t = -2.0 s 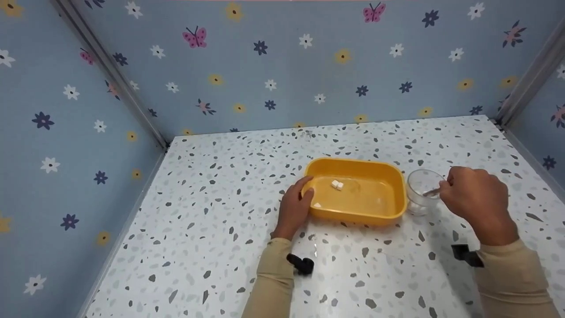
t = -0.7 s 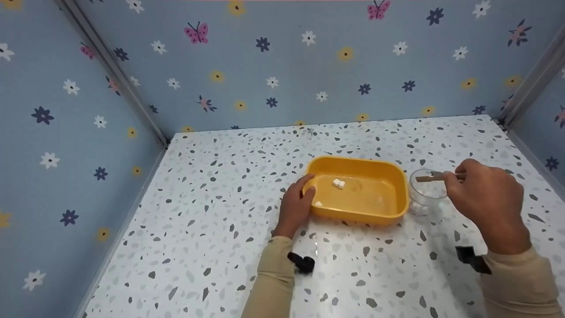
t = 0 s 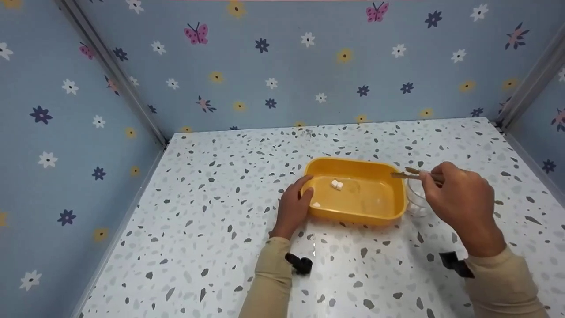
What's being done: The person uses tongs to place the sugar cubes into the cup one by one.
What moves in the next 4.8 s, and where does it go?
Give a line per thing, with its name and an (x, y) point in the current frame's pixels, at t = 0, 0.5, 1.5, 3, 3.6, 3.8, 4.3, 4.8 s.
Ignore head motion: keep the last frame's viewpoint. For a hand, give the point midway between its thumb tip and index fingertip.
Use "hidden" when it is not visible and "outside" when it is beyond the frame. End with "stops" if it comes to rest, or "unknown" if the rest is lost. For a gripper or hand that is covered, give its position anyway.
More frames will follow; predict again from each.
wooden tongs: (416, 175) (396, 180) (376, 188) (359, 194) stops
right hand: (421, 171) (400, 177) (378, 186) (358, 191) (361, 199) (360, 201) (356, 197) (357, 195)

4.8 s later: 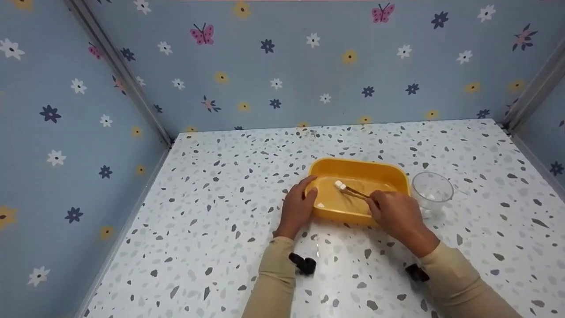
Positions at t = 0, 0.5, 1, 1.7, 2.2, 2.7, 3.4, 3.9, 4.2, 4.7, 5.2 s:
wooden tongs: (358, 194) (361, 192) (365, 189) (374, 183) (384, 179) (396, 175) (416, 173) (427, 174) (433, 176) (441, 181) (443, 186)
white sugar cube: (343, 186) (345, 184) (349, 181) (358, 173) (366, 170) (378, 166) (396, 163) (406, 165) (411, 168) (420, 174) (424, 181)
right hand: (362, 196) (366, 193) (372, 191) (381, 185) (390, 180) (403, 175) (425, 173) (436, 175) (442, 176) (451, 180) (452, 184)

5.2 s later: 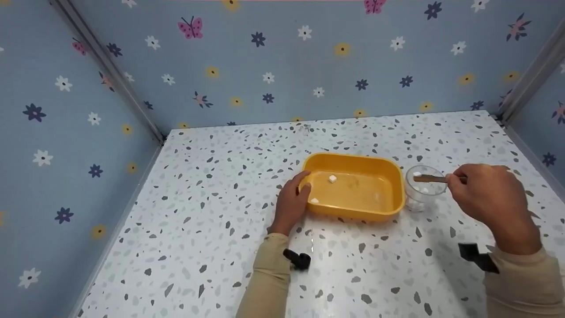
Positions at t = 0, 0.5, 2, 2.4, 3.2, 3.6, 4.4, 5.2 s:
wooden tongs: (436, 178) (432, 182) (393, 177) (387, 179) (370, 183) (367, 185) (359, 187) (353, 187)
right hand: (445, 177) (442, 179) (401, 175) (392, 176) (374, 181) (369, 183) (360, 187) (354, 187)

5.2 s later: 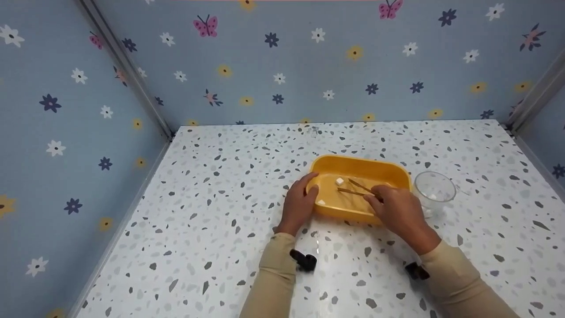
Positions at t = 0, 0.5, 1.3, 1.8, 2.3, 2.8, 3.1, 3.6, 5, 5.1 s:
wooden tongs: (361, 190) (360, 189) (360, 191) (360, 190) (363, 189) (363, 187) (366, 187) (371, 187) (398, 180) (400, 179)
white sugar cube: (340, 181) (340, 181) (339, 180) (342, 179) (345, 179) (344, 176) (347, 177) (353, 180) (379, 174) (382, 172)
right hand: (361, 190) (364, 193) (361, 195) (362, 192) (366, 192) (367, 191) (368, 191) (376, 190) (404, 180) (407, 179)

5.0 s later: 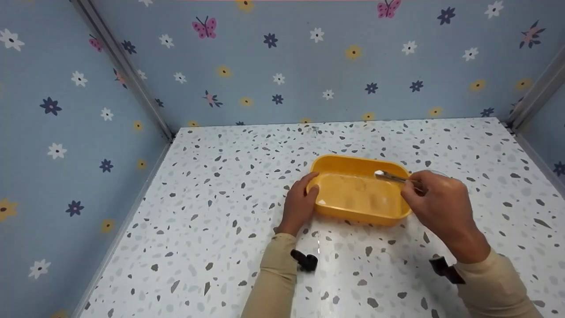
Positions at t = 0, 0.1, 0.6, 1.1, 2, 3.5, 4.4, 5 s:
wooden tongs: (398, 179) (400, 178) (411, 179) (421, 178) (443, 177) (438, 184) (426, 171) (406, 179)
white sugar cube: (379, 173) (382, 171) (391, 173) (402, 173) hidden hidden hidden hidden
right hand: (404, 179) (407, 178) (417, 177) (427, 175) (453, 175) (446, 180) (440, 169) (414, 175)

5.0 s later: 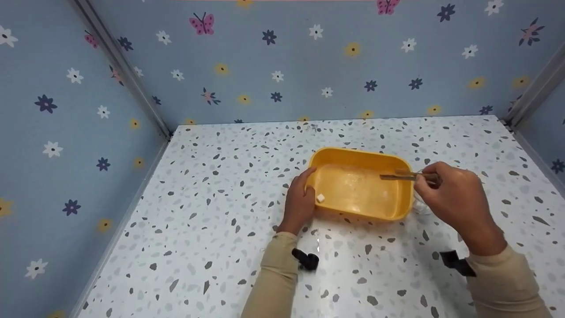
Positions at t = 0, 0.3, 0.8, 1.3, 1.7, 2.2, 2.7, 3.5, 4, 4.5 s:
wooden tongs: (406, 177) (401, 179) (393, 182) (382, 187) (374, 191) (370, 193) (364, 196) (361, 201) (357, 201) (349, 200)
right hand: (414, 173) (408, 175) (398, 178) (386, 183) (378, 189) (372, 191) (366, 195) (357, 200) (354, 202) (348, 202)

